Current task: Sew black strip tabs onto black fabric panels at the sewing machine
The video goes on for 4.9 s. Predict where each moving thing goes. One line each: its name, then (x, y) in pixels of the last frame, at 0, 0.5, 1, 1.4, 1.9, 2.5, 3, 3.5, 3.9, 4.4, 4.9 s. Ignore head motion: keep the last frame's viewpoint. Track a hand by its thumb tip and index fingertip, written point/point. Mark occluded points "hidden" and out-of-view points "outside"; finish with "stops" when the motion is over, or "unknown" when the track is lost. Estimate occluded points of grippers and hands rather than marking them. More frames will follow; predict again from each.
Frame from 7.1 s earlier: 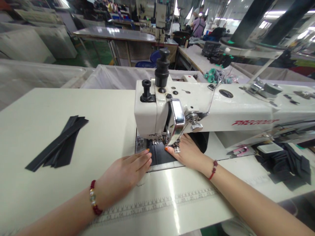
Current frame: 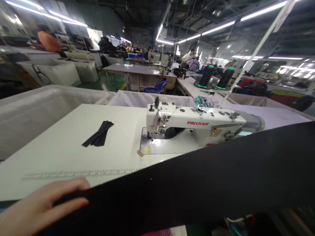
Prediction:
large black fabric panel: hidden (154, 171) (170, 167) (174, 160) (171, 156) (176, 161) (177, 163) (177, 160) (176, 158) (176, 157) (176, 155)
black strip tab: (97, 134) (97, 134) (97, 134) (97, 134) (100, 128) (134, 168) (138, 168) (150, 168) (150, 168) (150, 166) (151, 161)

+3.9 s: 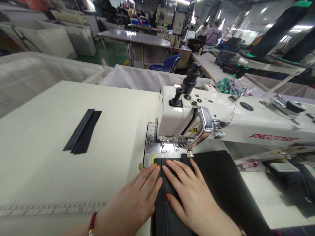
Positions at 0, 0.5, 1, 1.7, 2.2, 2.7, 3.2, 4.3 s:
large black fabric panel: (209, 195) (209, 190) (208, 185) (203, 180) (206, 180) (203, 179) (204, 180) (207, 177)
black strip tab: (160, 200) (160, 195) (161, 186) (162, 183) (163, 182) (163, 181) (164, 183) (161, 174)
left hand: (148, 196)/(162, 179) (147, 193)/(162, 178) (148, 183)/(163, 168) (152, 173)/(163, 159) (151, 174)/(163, 159) (151, 176)/(163, 160) (155, 170)/(163, 157) (157, 208)/(161, 188)
right hand: (173, 191)/(163, 169) (175, 191)/(163, 168) (172, 178)/(164, 157) (171, 167)/(166, 149) (171, 167)/(166, 150) (171, 166)/(166, 148) (172, 169)/(165, 152) (176, 194)/(169, 170)

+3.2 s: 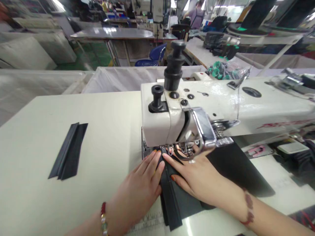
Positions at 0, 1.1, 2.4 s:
large black fabric panel: (212, 180) (214, 176) (207, 167)
black strip tab: (169, 190) (164, 182) (162, 170)
left hand: (157, 178)/(163, 161) (165, 221)/(166, 197) (161, 193)/(163, 175)
right hand: (174, 174)/(165, 156) (184, 200)/(172, 176) (178, 179)/(170, 157)

